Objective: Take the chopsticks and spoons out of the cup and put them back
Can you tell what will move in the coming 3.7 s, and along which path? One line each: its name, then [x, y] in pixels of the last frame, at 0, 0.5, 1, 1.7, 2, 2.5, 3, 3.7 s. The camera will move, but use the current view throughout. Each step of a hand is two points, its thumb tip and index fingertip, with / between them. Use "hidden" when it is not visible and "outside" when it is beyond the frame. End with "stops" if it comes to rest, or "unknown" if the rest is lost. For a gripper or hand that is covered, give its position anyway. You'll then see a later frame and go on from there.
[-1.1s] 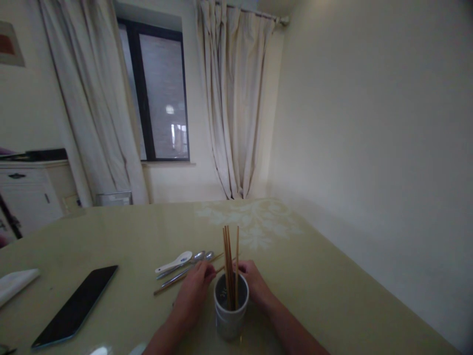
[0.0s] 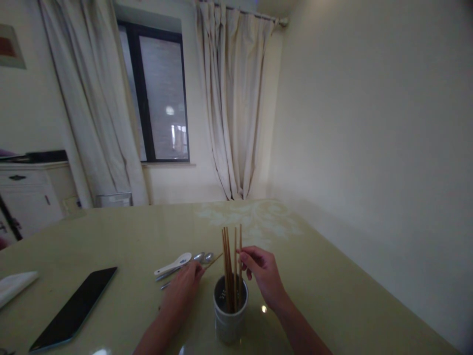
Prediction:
wooden chopstick: [204, 269] [208, 271] [236, 255] [245, 262] [238, 265] [240, 260] stops
long metal spoon: [202, 261] [202, 261] [202, 261] [198, 265] [206, 271] [216, 269] [268, 250] [248, 259]
left hand: [200, 270]/[202, 275] [211, 269]/[215, 266] unknown
right hand: [240, 253]/[237, 254] [236, 255]/[232, 263] [240, 248]/[237, 256] [247, 247]/[238, 239] [238, 256]/[230, 249] [232, 256]/[231, 260] [282, 232]/[283, 235] [265, 241]/[265, 243]

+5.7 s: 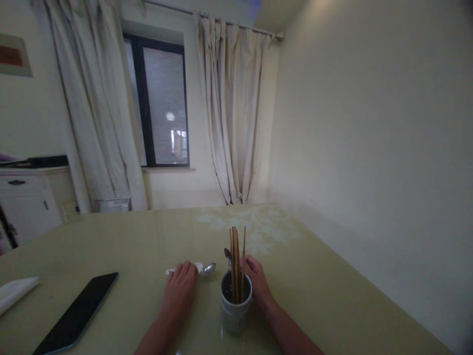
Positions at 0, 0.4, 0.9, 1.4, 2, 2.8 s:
metal spoon: [200, 272] [216, 273] [225, 270] [263, 258] [244, 272] hidden
white ceramic spoon: [182, 268] [182, 268] [182, 268] [189, 268] [212, 245] [291, 299]
left hand: [190, 274]/[195, 276] [209, 280]/[217, 278] [215, 272]/[219, 272] [190, 279]/[200, 274] [205, 247]/[187, 229] [238, 279]/[234, 277]
right hand: [238, 256]/[237, 267] [234, 259]/[230, 268] [239, 254]/[237, 255] [281, 237]/[278, 232] [244, 254]/[245, 255] [236, 263]/[239, 255]

